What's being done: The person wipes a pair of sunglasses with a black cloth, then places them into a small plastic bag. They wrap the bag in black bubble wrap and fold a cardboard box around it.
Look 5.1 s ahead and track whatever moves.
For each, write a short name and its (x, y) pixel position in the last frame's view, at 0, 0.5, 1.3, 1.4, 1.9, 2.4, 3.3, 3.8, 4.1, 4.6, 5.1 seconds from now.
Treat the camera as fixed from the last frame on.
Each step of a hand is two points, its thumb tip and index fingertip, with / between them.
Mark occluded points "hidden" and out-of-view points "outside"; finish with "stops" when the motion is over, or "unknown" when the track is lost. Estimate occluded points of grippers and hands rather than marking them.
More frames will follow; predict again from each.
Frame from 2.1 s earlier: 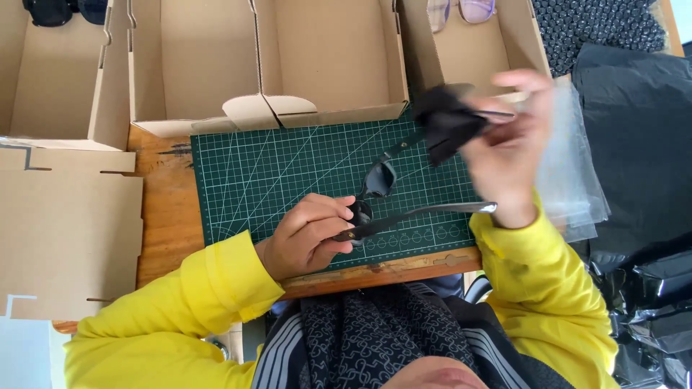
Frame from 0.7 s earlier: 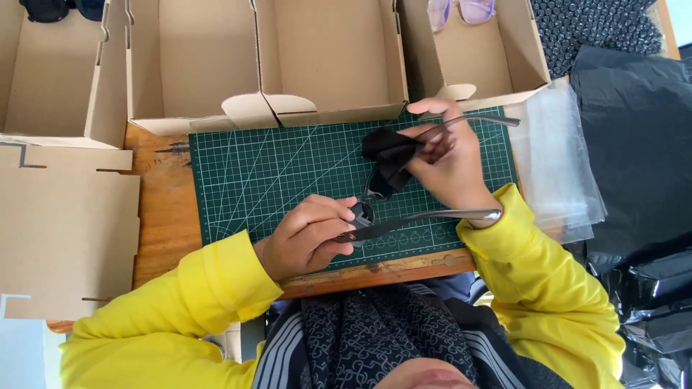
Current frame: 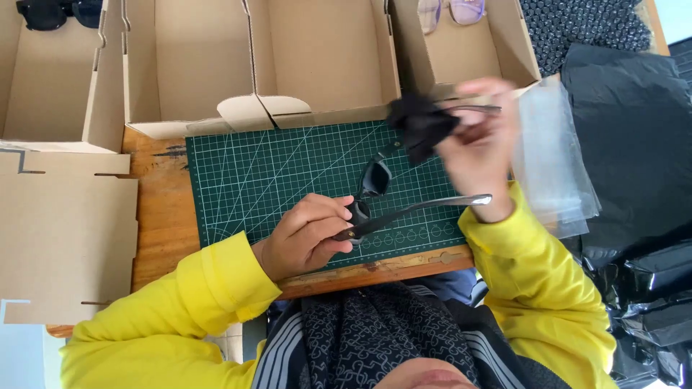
dark grey sunglasses: (365, 196) (367, 193) (348, 179) (348, 177) (345, 176) (344, 178) (345, 182) (342, 215) (401, 237) (376, 218) (369, 177)
black cleaning cloth: (421, 125) (459, 109) (370, 232) (372, 228) (417, 204) (430, 182) (425, 184) (418, 234) (515, 203) (466, 159) (441, 159)
left hand: (348, 249)/(350, 227) (350, 246)/(351, 228) (357, 236)/(357, 223) (365, 229)/(363, 221) (372, 235)/(362, 223) (371, 233)/(363, 220) (370, 232)/(367, 216) (371, 269)/(356, 207) (359, 219)/(353, 206) (332, 253)/(331, 222) (322, 224)/(327, 201)
right hand: (420, 120)/(463, 91) (459, 104)/(512, 87) (370, 238)/(384, 228) (363, 231)/(401, 222) (397, 220)/(460, 179) (432, 188)/(479, 154) (420, 184)/(458, 145) (409, 244)/(419, 190) (530, 175)/(492, 153) (462, 147)/(470, 145) (442, 132)/(450, 143)

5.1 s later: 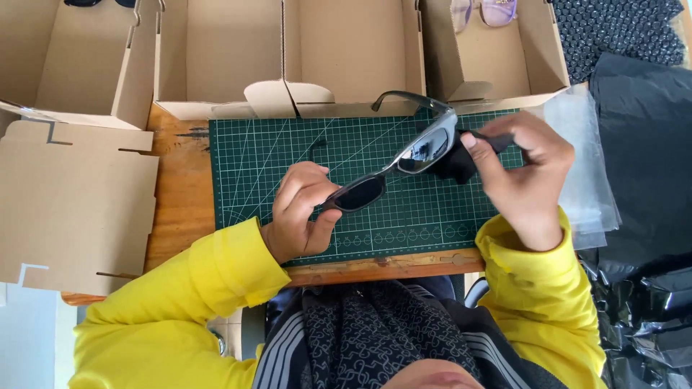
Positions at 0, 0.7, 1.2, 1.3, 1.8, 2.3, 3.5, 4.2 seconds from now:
dark grey sunglasses: (389, 171) (414, 186) (417, 192) (412, 190) (415, 190) (416, 189) (410, 186) (411, 183)
black cleaning cloth: (463, 158) (467, 168) (472, 167) (455, 174) (461, 177) (458, 176) (445, 176) (450, 170)
left hand: (339, 214)/(345, 191) (364, 229)/(366, 209) (371, 229)/(380, 209) (370, 229)/(379, 208) (371, 231)/(379, 208) (368, 230)/(378, 207) (365, 226)/(376, 207) (366, 224)/(376, 204)
right hand: (466, 130)/(473, 143) (500, 159)/(462, 159) (459, 173)/(480, 151) (433, 187)/(469, 141) (427, 188)/(485, 150) (433, 183)/(487, 145) (426, 182)/(466, 112) (443, 165)/(463, 108)

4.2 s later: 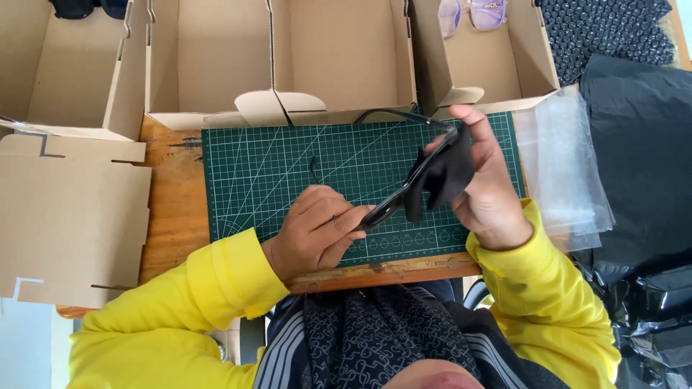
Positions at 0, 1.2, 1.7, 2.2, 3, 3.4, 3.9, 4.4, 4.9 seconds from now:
black cleaning cloth: (446, 174) (442, 181) (453, 179) (455, 179) (457, 183) (456, 183) (446, 185) (439, 194) (435, 188)
right hand: (439, 169)/(458, 112) (426, 175)/(441, 108) (440, 176)/(467, 108) (445, 173)/(475, 104) (447, 173)/(466, 122) (444, 165)/(468, 116) (429, 180)/(457, 112) (417, 186)/(456, 107) (415, 184)/(452, 100)

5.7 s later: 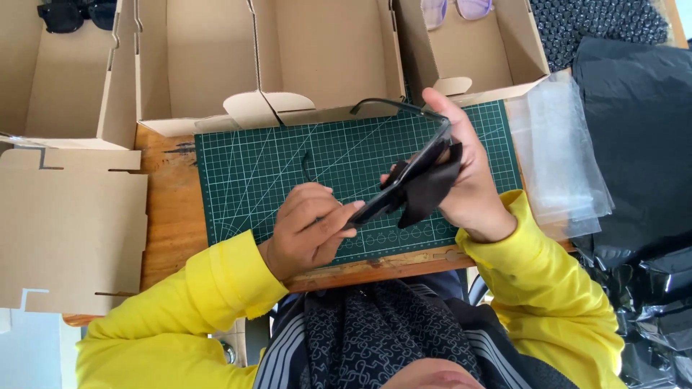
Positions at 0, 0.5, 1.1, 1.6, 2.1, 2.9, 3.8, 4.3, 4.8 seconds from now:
dark grey sunglasses: (400, 182) (395, 174) (399, 171) (392, 170) (400, 173) (401, 180) (398, 185) (394, 193) (361, 164)
black cleaning cloth: (428, 187) (399, 210) (406, 203) (400, 206) (400, 214) (404, 219) (395, 228) (368, 202) (382, 177)
left hand: (352, 230)/(358, 207) (367, 219)/(366, 204) (362, 216)/(368, 208) (361, 217)/(366, 208) (364, 217)/(367, 211) (366, 222)/(370, 222) (352, 216)/(365, 212) (307, 213)/(318, 159) (323, 168)/(311, 138)
right hand: (408, 181)/(428, 94) (374, 193)/(390, 113) (383, 198)/(396, 116) (378, 196)/(380, 139) (378, 204)/(383, 136) (388, 201)/(393, 130) (386, 211)/(388, 142) (391, 219)/(387, 204) (377, 160)/(368, 158)

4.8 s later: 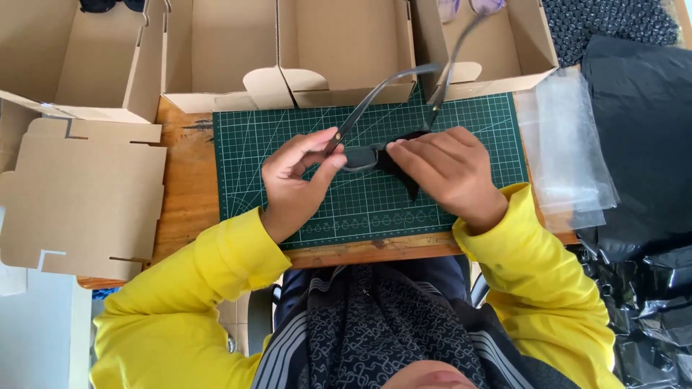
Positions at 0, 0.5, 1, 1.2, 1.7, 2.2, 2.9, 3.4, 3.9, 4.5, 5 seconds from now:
dark grey sunglasses: (382, 155) (357, 115) (369, 143) (372, 157) (381, 176) (390, 156) (400, 148) (508, 209) (502, 186) (496, 198) (500, 195)
black cleaning cloth: (402, 168) (448, 137) (445, 154) stops
left hand: (344, 158)/(334, 128) (306, 131)/(309, 117) (318, 141)/(323, 134) (324, 148)/(323, 141) (347, 168)/(352, 156) (353, 160)/(360, 148) (356, 168)/(343, 134) (470, 141)/(479, 124) (526, 177)/(530, 163) (529, 187)/(518, 184) (547, 141)/(553, 147)
right hand: (398, 150)/(389, 148) (482, 148)/(457, 94) (455, 136)/(444, 112) (448, 148)/(416, 132) (397, 177)/(381, 141) (404, 164)/(393, 136) (406, 153)/(406, 132) (527, 234)/(535, 222) (521, 205)/(521, 199) (517, 220)/(514, 214) (520, 222)/(517, 212)

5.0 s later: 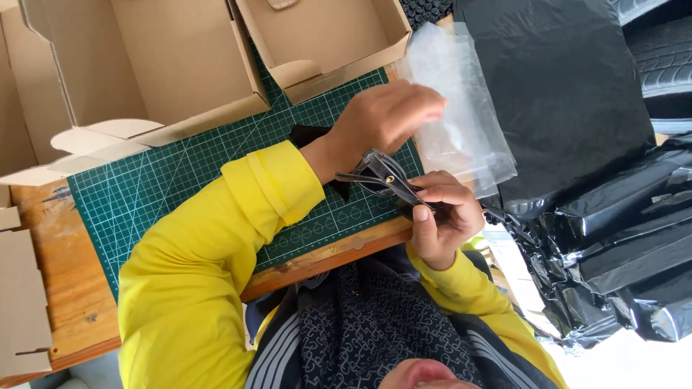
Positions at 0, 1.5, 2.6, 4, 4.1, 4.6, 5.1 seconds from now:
dark grey sunglasses: (398, 184) (308, 95) (313, 120) (275, 211) (277, 209) (302, 146) (299, 152)
small clear plastic bag: (446, 108) (250, 172) (253, 173) (270, 198) (273, 195) (302, 131) (307, 138)
left hand: (432, 115)/(441, 118) (257, 144)/(258, 121) (257, 152)/(262, 141) (291, 164)/(278, 134) (283, 159)/(274, 132) (295, 172)/(286, 141) (295, 178)/(285, 152)
right hand: (418, 208)/(420, 196) (322, 88)/(333, 41) (320, 114)/(323, 76) (271, 160)/(271, 169) (273, 163)/(274, 164) (315, 88)/(330, 62) (313, 160)/(298, 131)

